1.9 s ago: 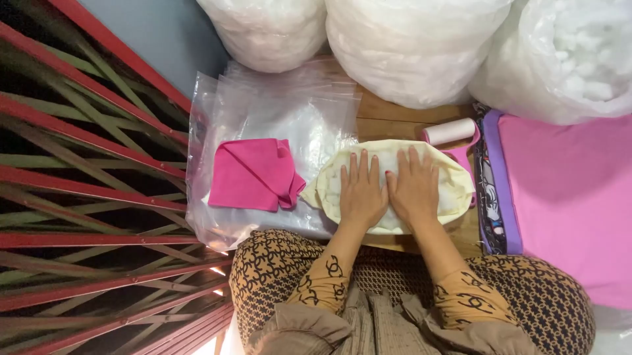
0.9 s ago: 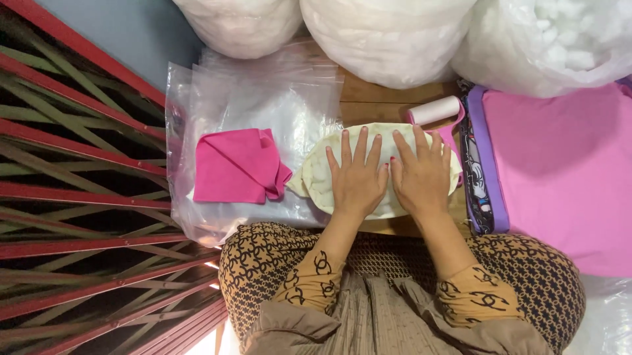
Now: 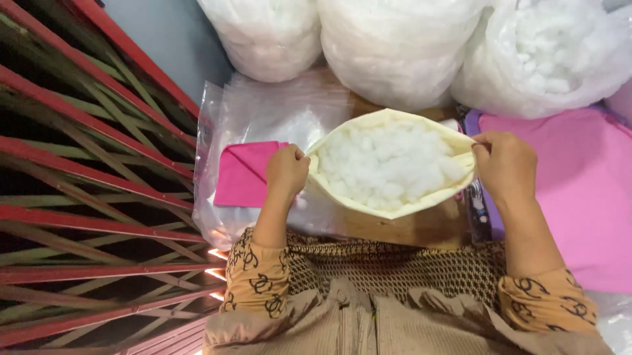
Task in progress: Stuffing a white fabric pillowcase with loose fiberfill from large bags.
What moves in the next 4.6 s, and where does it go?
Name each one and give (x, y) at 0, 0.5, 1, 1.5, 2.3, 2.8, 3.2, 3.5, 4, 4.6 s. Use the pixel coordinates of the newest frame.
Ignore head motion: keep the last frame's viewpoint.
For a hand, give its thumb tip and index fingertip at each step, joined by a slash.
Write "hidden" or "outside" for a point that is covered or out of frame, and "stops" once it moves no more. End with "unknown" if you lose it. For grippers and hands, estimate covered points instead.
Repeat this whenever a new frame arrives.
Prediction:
cream fabric pillowcase: (391, 164) (388, 166) (396, 158) (395, 155) (393, 169) (397, 175) (395, 179) (392, 162) (385, 175) (383, 186)
left hand: (302, 162)/(301, 166) (313, 148)/(323, 150) (303, 160)/(314, 164) (312, 148)/(310, 140) (308, 165)/(318, 160) (315, 188)/(324, 150) (330, 186)/(334, 147) (301, 170)/(306, 147) (306, 182)/(310, 167) (373, 185)/(373, 161)
right hand: (479, 149)/(478, 141) (455, 147)/(450, 153) (485, 152)/(482, 142) (473, 132)/(468, 138) (480, 159)/(461, 152) (480, 155)/(464, 146) (469, 162)/(455, 153) (479, 155)/(470, 148) (460, 162)/(453, 156) (377, 180)/(377, 155)

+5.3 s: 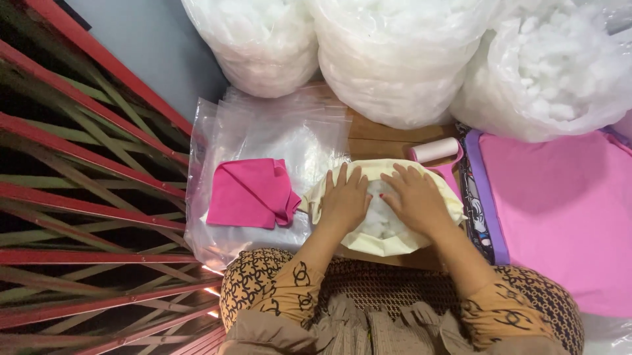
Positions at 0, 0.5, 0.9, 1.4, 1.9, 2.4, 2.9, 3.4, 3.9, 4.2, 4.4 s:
left hand: (369, 196)/(362, 178) (399, 218)/(405, 197) (392, 209)/(393, 193) (357, 209)/(370, 179) (355, 212)/(365, 184) (365, 201)/(362, 180) (373, 208)/(367, 180) (306, 175)/(306, 177) (337, 234)/(342, 207) (318, 219)/(316, 215) (344, 205)/(333, 205)
right hand: (385, 196)/(384, 177) (453, 184)/(454, 185) (436, 186)/(433, 173) (406, 215)/(392, 183) (399, 224)/(384, 187) (379, 205)/(382, 178) (399, 214)/(391, 183) (465, 158)/(468, 157) (452, 229)/(438, 206) (467, 213)/(466, 207) (453, 205)/(440, 194)

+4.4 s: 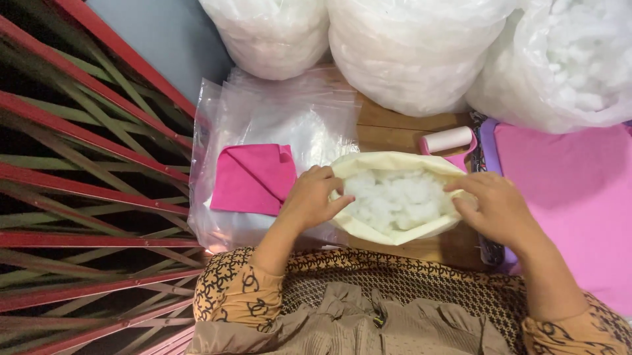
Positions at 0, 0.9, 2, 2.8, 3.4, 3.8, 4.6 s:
handful of white fiberfill: hidden hidden hidden outside outside (477, 25) (406, 182)
left hand: (350, 198)/(338, 197) (372, 192)/(372, 168) outside outside outside outside (402, 192)/(400, 180)
right hand: (463, 202)/(449, 190) (387, 192)/(398, 163) outside outside outside unknown

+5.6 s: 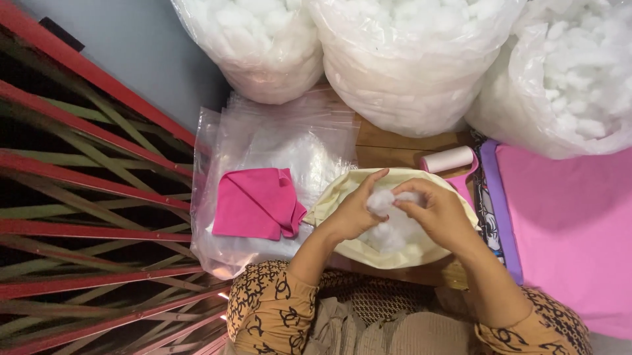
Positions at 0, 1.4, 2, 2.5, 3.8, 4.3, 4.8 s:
handful of white fiberfill: (390, 204) (382, 189) (394, 195) (398, 195) (395, 206) (397, 209) (399, 194)
left hand: (388, 220)/(390, 168) (368, 195)/(361, 157) (375, 202)/(377, 176) (370, 201)/(372, 179) (380, 206)/(384, 200) (391, 207)/(389, 192) (377, 211)/(380, 194)
right hand: (400, 207)/(396, 193) (418, 183)/(412, 165) (422, 197)/(419, 170) (417, 200)/(416, 186) (416, 217)/(405, 207) (411, 223)/(401, 211) (414, 210)/(405, 197)

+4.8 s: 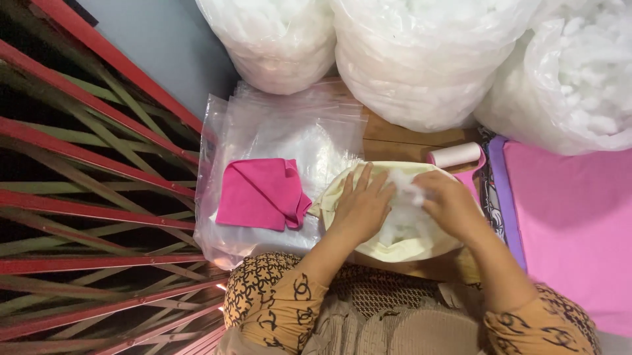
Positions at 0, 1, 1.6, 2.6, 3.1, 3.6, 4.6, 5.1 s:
handful of white fiberfill: (407, 189) (420, 195) (416, 186) (409, 188) (408, 191) (397, 195) (415, 199) (416, 192)
left hand: (384, 206)/(387, 189) (381, 188)/(386, 179) (411, 195)/(396, 160) (380, 192)/(380, 177) (387, 208)/(392, 179) (383, 218)/(382, 190) (397, 212)/(407, 210) (394, 196)/(390, 191)
right hand: (421, 206)/(412, 193) (452, 209)/(434, 178) (434, 201)/(424, 170) (447, 196)/(440, 175) (423, 190)/(423, 163) (415, 200)/(408, 186) (424, 203)/(418, 169) (435, 197)/(437, 182)

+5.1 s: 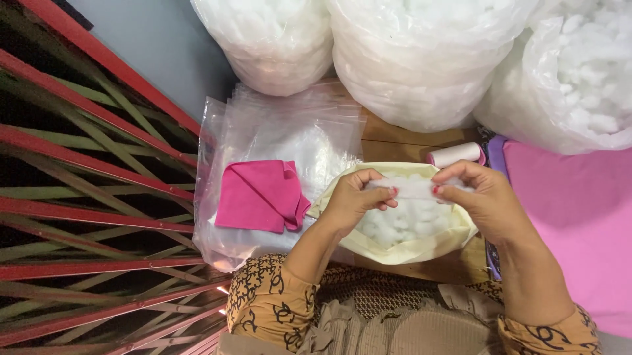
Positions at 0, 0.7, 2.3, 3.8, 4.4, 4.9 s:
handful of white fiberfill: hidden hidden hidden outside (403, 196) (424, 187)
left hand: (392, 193)/(389, 188) (371, 186)/(385, 177) outside outside (404, 198)/(403, 179) (388, 194)/(396, 176)
right hand: (434, 194)/(436, 178) (422, 196)/(420, 175) outside outside (416, 214)/(405, 187) (454, 202)/(453, 174)

